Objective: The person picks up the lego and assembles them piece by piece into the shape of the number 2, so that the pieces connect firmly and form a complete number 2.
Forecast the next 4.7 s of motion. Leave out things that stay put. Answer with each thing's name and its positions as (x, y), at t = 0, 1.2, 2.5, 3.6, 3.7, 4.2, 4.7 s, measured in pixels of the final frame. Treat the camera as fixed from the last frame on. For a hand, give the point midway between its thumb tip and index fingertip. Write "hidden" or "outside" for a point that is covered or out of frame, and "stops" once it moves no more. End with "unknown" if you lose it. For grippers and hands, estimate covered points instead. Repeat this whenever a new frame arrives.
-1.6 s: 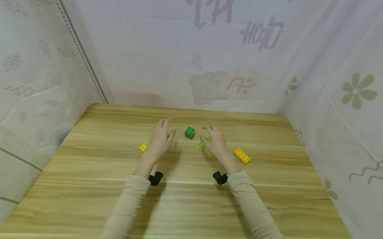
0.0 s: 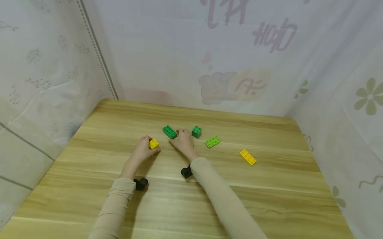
yellow square lego brick: (154, 143) (160, 141) (180, 133) (190, 140) (191, 140) (193, 143) (194, 143)
dark green rectangular lego plate: (170, 132) (181, 142) (194, 149) (199, 150) stops
left hand: (150, 145) (156, 142) (176, 134) (188, 142) (189, 142) (191, 145) (191, 147)
right hand: (168, 135) (179, 145) (193, 151) (197, 152) stops

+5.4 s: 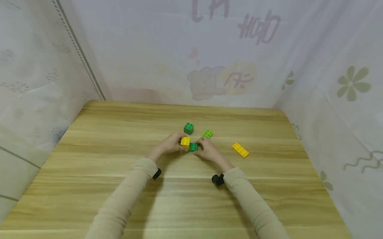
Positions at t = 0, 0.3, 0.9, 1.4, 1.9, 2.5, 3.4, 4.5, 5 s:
lime green rectangular lego plate: (207, 135) (207, 135) (207, 135) (207, 135) (207, 135) (207, 135) (205, 137) (208, 131) (211, 120)
right hand: (189, 149) (188, 149) (187, 149) (187, 149) (188, 149) (199, 141) (199, 137) (203, 131) (207, 121)

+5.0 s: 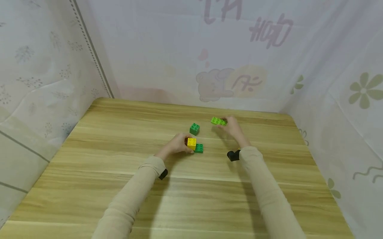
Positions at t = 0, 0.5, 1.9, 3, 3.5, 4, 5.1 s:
lime green rectangular lego plate: (218, 121) (215, 116) (204, 119) (198, 133) (198, 139) stops
right hand: (214, 123) (211, 117) (198, 119) (193, 135) (192, 140) (191, 142) (190, 143)

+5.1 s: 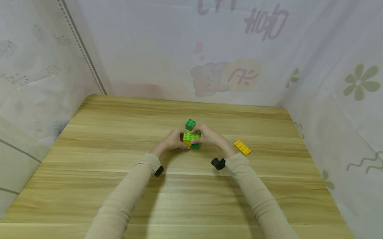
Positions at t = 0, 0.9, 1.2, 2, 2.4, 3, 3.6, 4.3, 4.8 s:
green square lego brick: (190, 124) (190, 124) (190, 124) (190, 124) (190, 124) (190, 125) (191, 125) (199, 121) (207, 123)
right hand: (186, 140) (186, 139) (186, 138) (196, 131) (188, 125) (182, 128) (183, 128) (192, 123) (201, 123)

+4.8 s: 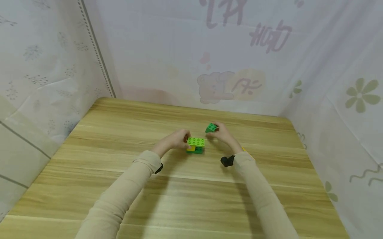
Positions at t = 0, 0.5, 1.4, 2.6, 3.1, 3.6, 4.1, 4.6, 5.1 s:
green square lego brick: (211, 128) (215, 129) (209, 132) (203, 136) stops
right hand: (205, 128) (209, 130) (201, 134) (196, 138) (196, 138) (195, 139) (194, 141) stops

